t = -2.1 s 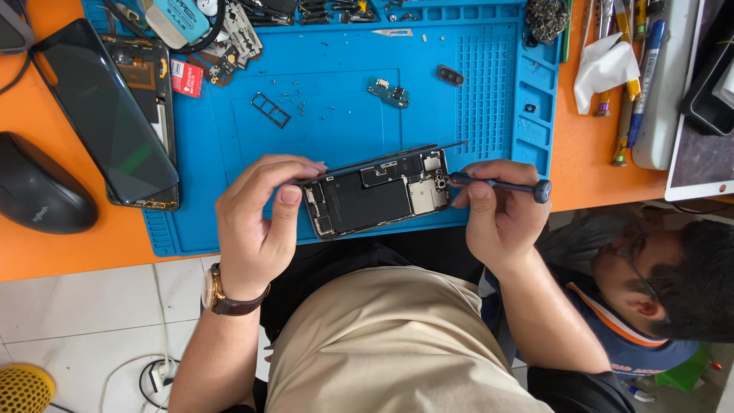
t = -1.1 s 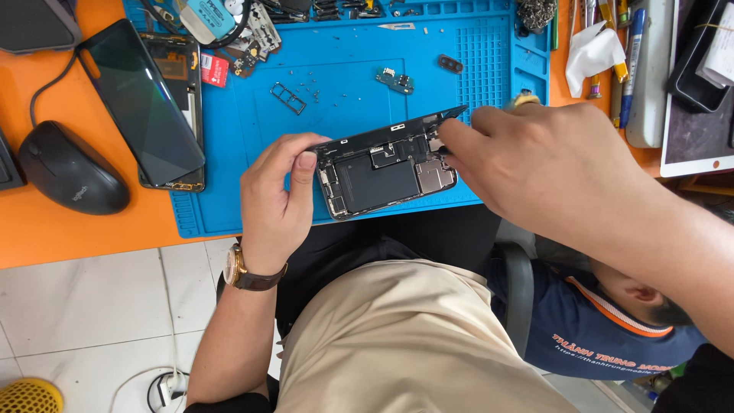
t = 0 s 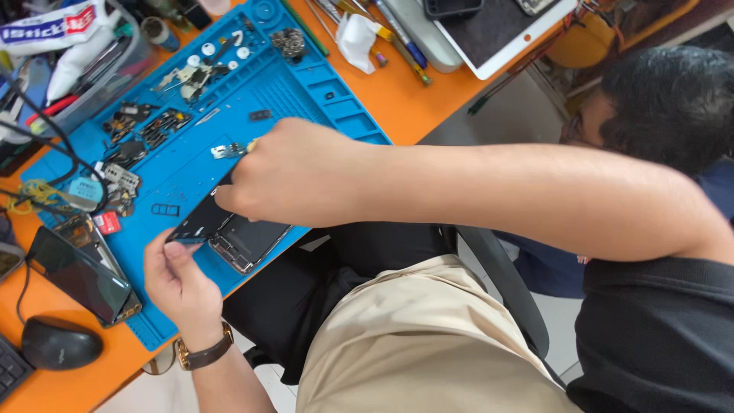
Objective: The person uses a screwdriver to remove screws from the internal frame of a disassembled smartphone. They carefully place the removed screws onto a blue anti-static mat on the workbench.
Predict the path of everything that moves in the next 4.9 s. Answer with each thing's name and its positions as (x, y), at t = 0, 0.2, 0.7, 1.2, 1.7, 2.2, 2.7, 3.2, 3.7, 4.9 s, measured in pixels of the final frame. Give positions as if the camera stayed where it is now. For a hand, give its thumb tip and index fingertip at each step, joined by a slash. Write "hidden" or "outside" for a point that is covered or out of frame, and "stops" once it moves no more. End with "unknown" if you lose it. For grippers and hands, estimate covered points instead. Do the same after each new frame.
dark blue precision screwdriver: hidden (264, 214) (281, 35) (152, 106) (157, 113) (156, 110) (157, 112) (163, 102) (277, 196) (269, 220)
opened smartphone with hinged screen: (241, 229) (232, 227) (224, 222) (207, 224) (207, 220) (214, 216) (212, 217) (224, 216) (202, 225) (240, 212)
left hand: (166, 245)/(174, 230) (165, 254)/(172, 237) (158, 252)/(192, 226) (152, 254)/(189, 235) (150, 251)/(188, 235) (152, 250)/(186, 233) (152, 249)/(186, 233) (155, 248)/(189, 232) (154, 248)/(184, 227) (169, 242)/(191, 225)
right hand: (249, 196)/(267, 195) (253, 232)/(257, 212) (285, 27)/(286, 12) (147, 120)/(153, 109) (152, 124)/(156, 119) (150, 122)/(155, 117) (153, 123)/(154, 119) (158, 111)/(156, 108) (262, 201)/(275, 187) (236, 222)/(242, 212)

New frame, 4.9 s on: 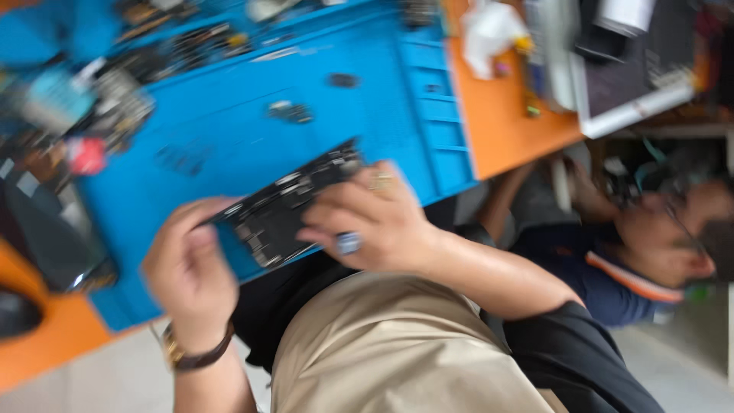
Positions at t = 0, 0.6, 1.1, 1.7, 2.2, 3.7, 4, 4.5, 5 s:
dark blue precision screwdriver: (344, 240) hidden hidden (298, 219) (300, 216) (247, 32) (238, 34) (240, 32) (247, 35)
opened smartphone with hinged screen: (292, 210) (304, 172) (259, 202) (275, 232) (263, 237) (286, 224) stops
left hand: (201, 232)/(222, 207) (191, 224)/(197, 207) (196, 237)/(206, 211) (198, 244)/(230, 213) (197, 245)/(229, 218) (205, 249)/(236, 220) (207, 249)/(238, 220) (211, 249)/(239, 220) (215, 247)/(240, 221)
right hand: (304, 233)/(310, 220) (272, 231)/(300, 229) (288, 214)/(301, 229) (299, 223)/(334, 212) (304, 229)/(340, 219) (232, 44)/(237, 33) (226, 54)/(229, 37) (230, 50)/(229, 36) (233, 53)/(234, 35)

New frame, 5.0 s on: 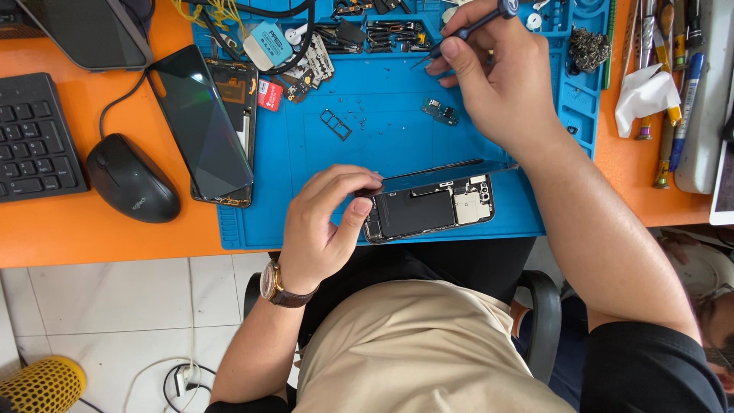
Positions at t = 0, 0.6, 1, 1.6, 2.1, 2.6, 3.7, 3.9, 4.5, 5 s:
dark blue precision screwdriver: (463, 33) (480, 27) (651, 167) (514, 203) (511, 200) (508, 204) hidden hidden hidden (602, 150)
left hand: (367, 201)/(379, 188) (367, 200)/(379, 188) (363, 199)/(380, 187) (362, 192)/(385, 173) (361, 192)/(384, 173) (359, 191)/(384, 171) (355, 190)/(372, 166) (355, 192)/(372, 168) (355, 197)/(375, 180) (358, 202)/(376, 184)
right hand: (445, 45)/(450, 30) (465, 39)/(466, 27) (676, 174)/(670, 159) (495, 195)/(502, 189) (494, 194)/(501, 190) (487, 197)/(496, 191) (452, 205)/(502, 202) (450, 209)/(506, 211) (452, 209)/(508, 226) (570, 162)/(579, 121)

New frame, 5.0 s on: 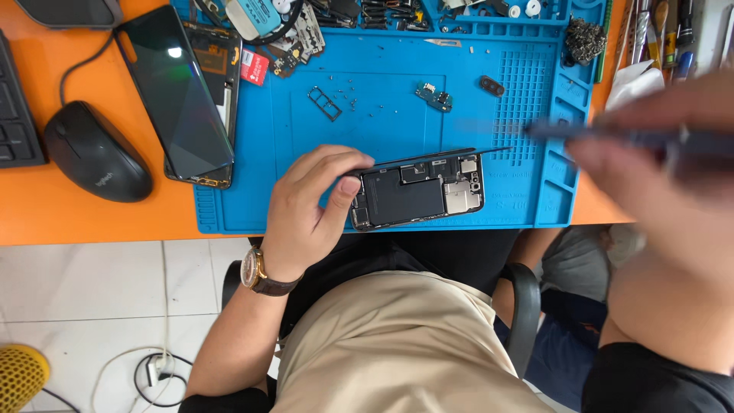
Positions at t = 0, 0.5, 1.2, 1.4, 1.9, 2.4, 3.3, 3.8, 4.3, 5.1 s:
dark blue precision screwdriver: (608, 135) (470, 7) (443, 21) (453, 11) (459, 7) (469, 6) outside outside outside (493, 8)
opened smartphone with hinged screen: (416, 190) (422, 189) (422, 190) (421, 190) (423, 188) (428, 189) hidden hidden (387, 180) (440, 194)
right hand: (575, 148)/(586, 105) (478, 8)/outside (430, 30)/(427, 21) (459, 7)/(450, 5) (453, 8)/(447, 4) (461, 8)/(454, 6) (450, 19)/(424, 1) (420, 12)/outside (430, 29)/(408, 7) (484, 9)/(476, 10)

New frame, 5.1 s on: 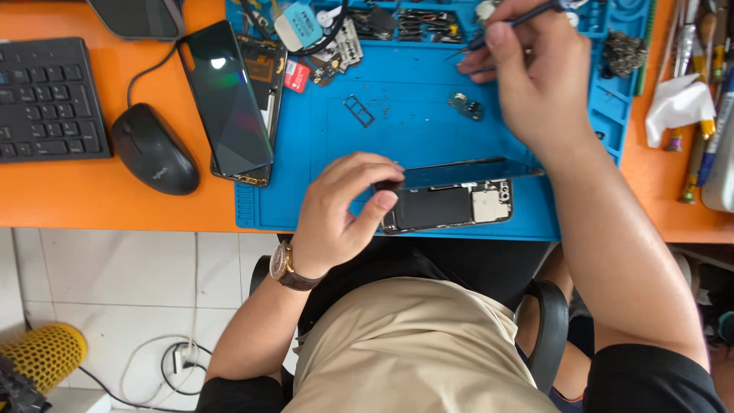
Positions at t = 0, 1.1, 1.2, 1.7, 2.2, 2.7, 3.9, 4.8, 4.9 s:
dark blue precision screwdriver: (505, 26) (494, 32) (499, 35) (643, 219) (526, 215) (585, 215) (549, 215) (535, 230) (542, 237)
opened smartphone with hinged screen: (446, 202) (435, 192) (438, 193) (441, 188) (439, 187) (443, 182) (449, 185) stops
left hand: (391, 196)/(402, 182) (386, 194)/(398, 179) (386, 195)/(401, 179) (378, 181)/(400, 169) (371, 174)/(393, 162) stops
right hand: (495, 28)/(490, 28) (486, 38)/(487, 32) (505, 33)/(499, 12) (662, 230)/(650, 213) (511, 213)/(517, 209) (576, 212)/(579, 209) (538, 217)/(541, 200) (522, 238)/(529, 215) (527, 249)/(535, 224)

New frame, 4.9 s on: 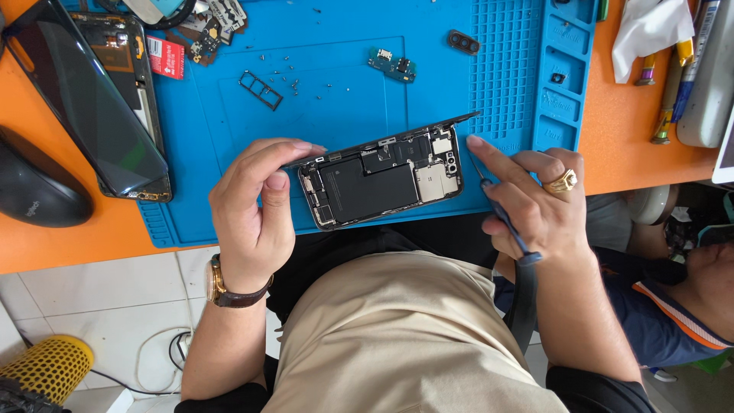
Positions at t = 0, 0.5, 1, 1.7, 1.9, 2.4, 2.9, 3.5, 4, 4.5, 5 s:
dark blue precision screwdriver: (501, 211) (529, 183) (452, 176) hidden hidden hidden (556, 192) hidden hidden (512, 190) (603, 192)
opened smartphone with hinged screen: (381, 176) (382, 174) (369, 178) (358, 183) (353, 189) (361, 186) (378, 178) stops
left hand: (280, 173)/(305, 152) (280, 174)/(302, 149) (276, 166)/(305, 149) (275, 158)/(298, 134) (273, 160)/(295, 132) (278, 162)/(298, 136) (277, 167)/(301, 139) (273, 169)/(286, 141) (278, 172)/(302, 145) stops
right hand: (484, 230)/(494, 195) (504, 177)/(499, 164) (428, 172)/(428, 159) (374, 153)/(438, 174) (436, 150)/(404, 170) (440, 170)/(416, 181) (543, 188)/(563, 180) (519, 195)/(492, 137) (514, 197)/(487, 140) (528, 208)/(498, 151) (573, 178)/(598, 168)

